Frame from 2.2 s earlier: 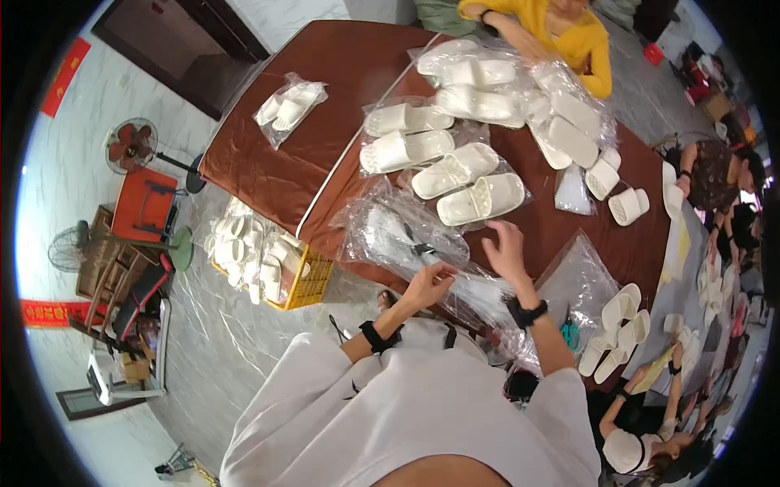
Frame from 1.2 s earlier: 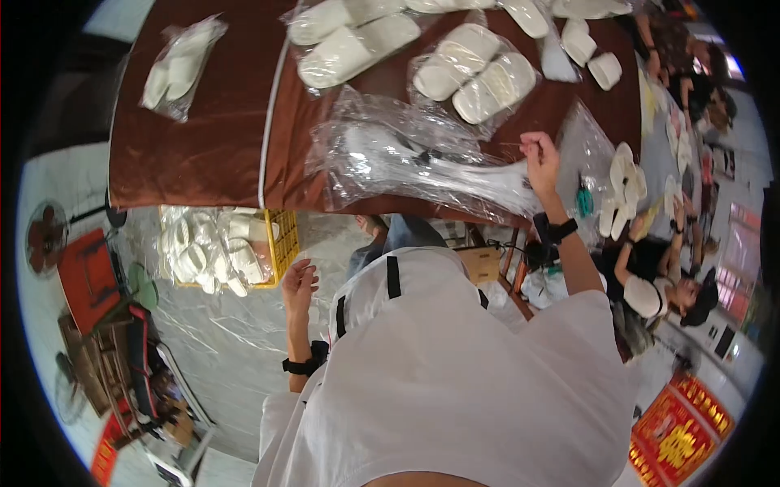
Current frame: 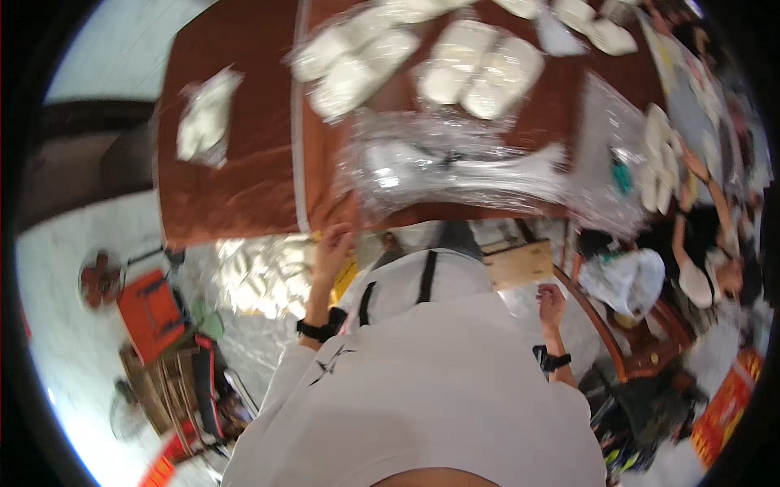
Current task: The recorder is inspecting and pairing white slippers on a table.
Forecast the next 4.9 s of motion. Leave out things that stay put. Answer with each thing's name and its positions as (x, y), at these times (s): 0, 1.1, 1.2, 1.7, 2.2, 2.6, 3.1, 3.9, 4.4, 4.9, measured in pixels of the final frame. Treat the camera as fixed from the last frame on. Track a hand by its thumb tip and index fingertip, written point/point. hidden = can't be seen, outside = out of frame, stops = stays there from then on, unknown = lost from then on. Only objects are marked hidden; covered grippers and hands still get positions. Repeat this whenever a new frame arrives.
bunch of bagged white slippers: (253, 280) (253, 280) (253, 280) (249, 277) (259, 267) (250, 280) (216, 316) (319, 80) (303, 78) (303, 78)
left hand: (349, 233)/(350, 226) (273, 332)/(276, 332) (267, 327)/(273, 330) (258, 294)/(272, 305) (261, 285)/(275, 294) (257, 306)/(262, 297) (243, 328)/(245, 320) (266, 148)/(279, 136) (279, 291)/(276, 289) (301, 289)/(288, 296)
right hand: (546, 291)/(539, 289) (295, 271)/(297, 259) (287, 271)/(292, 256) (264, 260)/(286, 233) (272, 253)/(284, 230) (250, 272)/(254, 261) (210, 321)/(203, 293) (387, 68)/(416, 61) (290, 255)/(286, 246) (309, 245)/(323, 221)

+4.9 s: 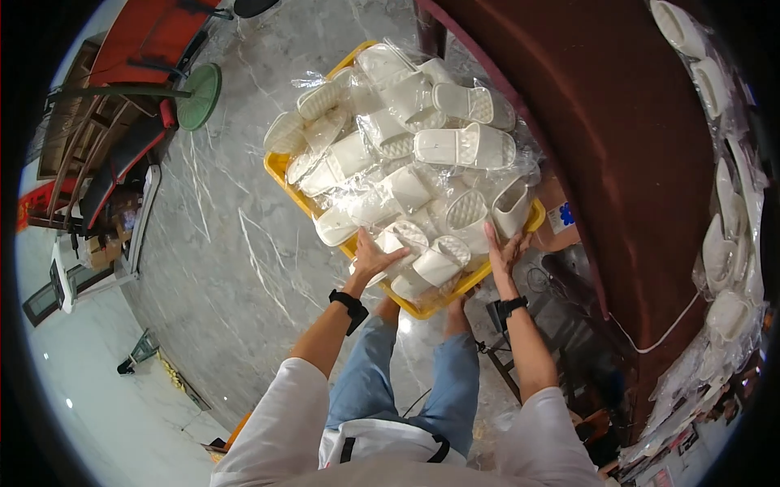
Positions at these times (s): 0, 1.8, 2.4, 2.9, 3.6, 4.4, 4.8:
bunch of bagged white slippers: (427, 189) hidden (734, 329) (724, 365) stops
white slipper: hidden hidden hidden hidden (373, 115) (363, 94) (349, 158)
white slipper: hidden hidden (402, 85) (402, 85) (402, 85) (415, 97) (383, 130)
clear plastic bag: hidden hidden hidden hidden (387, 101) (385, 91) (363, 148)

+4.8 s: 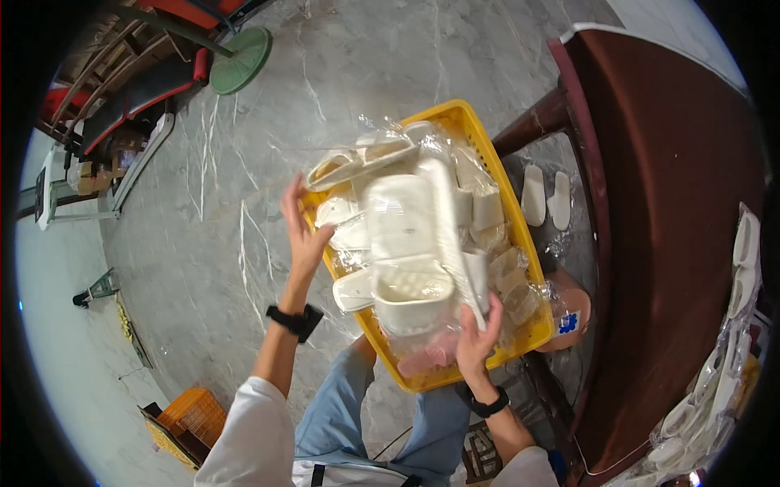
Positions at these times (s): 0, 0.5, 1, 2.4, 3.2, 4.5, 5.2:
bagged pair of white slippers: (356, 158) (369, 170) hidden (694, 451) stops
white slipper: (405, 256) (486, 392) hidden (665, 470) stops
white slipper: (453, 237) (547, 384) hidden (650, 484) (650, 484) (650, 484) (649, 476)
clear plastic bag: (424, 250) (515, 385) hidden (656, 477) stops
left hand: (337, 224)/(299, 178) (315, 155)/(322, 153) unknown
right hand: (459, 310)/(480, 290) (519, 440)/(549, 421) outside outside outside outside (644, 484)/(643, 475)

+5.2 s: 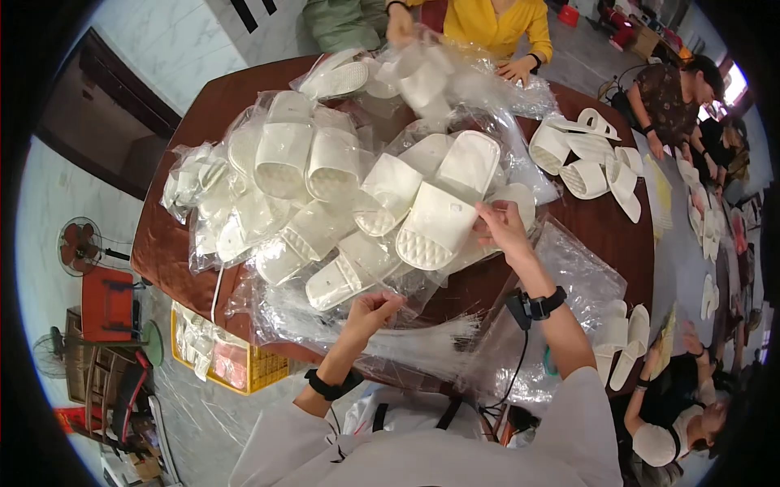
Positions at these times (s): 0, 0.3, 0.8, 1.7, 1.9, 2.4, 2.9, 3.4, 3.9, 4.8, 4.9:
white slipper: (396, 185) (389, 192) (379, 219) (405, 229) (410, 239) (371, 290) (379, 308) stops
white slipper: (447, 201) (442, 206) (441, 236) (471, 249) (477, 250) (439, 295) stops
clear plastic bag: (423, 197) (418, 206) (410, 239) (433, 262) (438, 261) (449, 288) (459, 404) (509, 406) (551, 345) stops
teal-handled scissors: (558, 351) (558, 351) (558, 351) (558, 351) (558, 351) (558, 351) (558, 351) (558, 351) (558, 351) (556, 349) (574, 355)
left hand: (399, 300)/(403, 303) (410, 303)/(412, 306) (417, 362)/(422, 351) (370, 178)/(366, 175) (357, 161)/(355, 143) (270, 178)/(242, 146) unknown
right hand: (478, 203)/(487, 206) (473, 199)/(477, 200) (473, 207)/(476, 214) (505, 229)/(508, 221) (532, 219)/(533, 213) (576, 240)/(568, 219) (640, 302)/(636, 270) (600, 339)/(591, 333) (601, 330)/(596, 330) (557, 349)/(571, 337) (574, 354)/(584, 347)

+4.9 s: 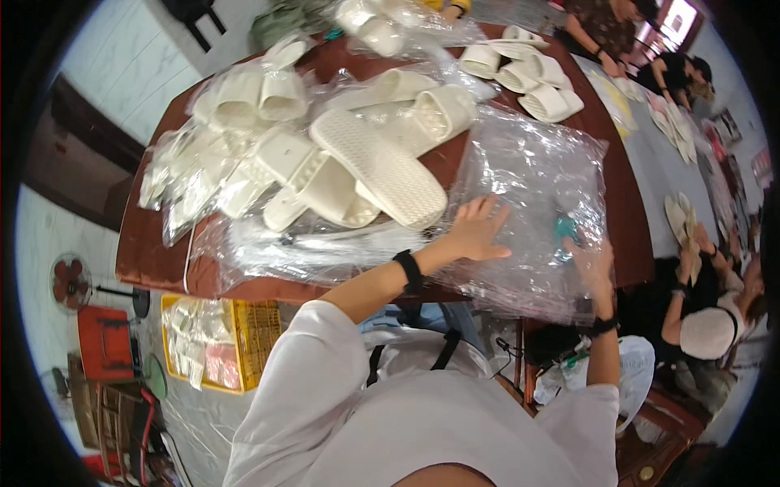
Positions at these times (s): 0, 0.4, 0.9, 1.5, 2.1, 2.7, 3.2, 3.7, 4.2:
white slipper: (319, 180) (319, 180) (319, 180) (310, 179) (363, 223) (389, 222) (391, 225) (412, 226) (419, 235)
white slipper: (379, 167) (379, 167) (379, 167) (371, 168) (375, 203) (396, 302) (431, 174) (455, 166) (483, 205)
teal-handled scissors: (565, 229) (591, 221) (535, 237) (546, 237) stops
left hand: (507, 255)/(505, 207) (506, 253)/(502, 206) (371, 185)/(359, 161) (335, 180)/(326, 165) (377, 206)/(381, 187) (390, 207)/(393, 204) (381, 232)/(395, 205) (390, 226)/(400, 206) (416, 235)/(421, 217)
right hand: (568, 241)/(577, 233) (595, 238)/(604, 225) (546, 250)/(557, 228) (407, 203)/(433, 162) (467, 227)/(483, 197) (468, 301)/(452, 297) (488, 205)/(494, 184) (498, 188)/(486, 201) (515, 244)/(490, 252)

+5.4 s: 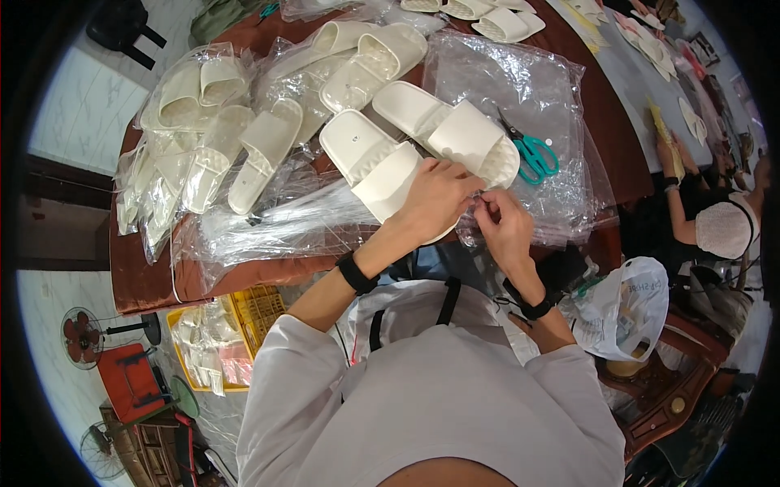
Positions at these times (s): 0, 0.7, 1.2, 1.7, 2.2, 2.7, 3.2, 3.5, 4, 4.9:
white slipper: (384, 174) (389, 179) (394, 175) (563, 104) (569, 99) (567, 96) (567, 96) (567, 96) hidden hidden
white slipper: (448, 134) (433, 133) (435, 121) (595, 91) (601, 99) (615, 79) (615, 79) (615, 79) hidden hidden
bagged pair of white slippers: (360, 61) (360, 61) (360, 61) (360, 61) (360, 61) (349, 61) (342, 53) (358, 82) (337, 94) (346, 193)
left hand: (469, 201)/(478, 186) (411, 166)/(409, 145) (412, 150)/(406, 147) (403, 144)/(398, 122) (296, 170)/(286, 156) (345, 110)/(325, 109) (330, 65)/(320, 69) (381, 113)/(363, 104) (308, 155)/(292, 128) unknown
right hand: (481, 205)/(487, 200) (484, 183)/(501, 157) (453, 187)/(459, 159) (605, 142)/(610, 129) (591, 126)/(598, 119) (534, 180)/(534, 157) (460, 184)/(458, 161) (420, 145)/(421, 114) (420, 85)/(420, 72) (654, 13)/(645, 12)

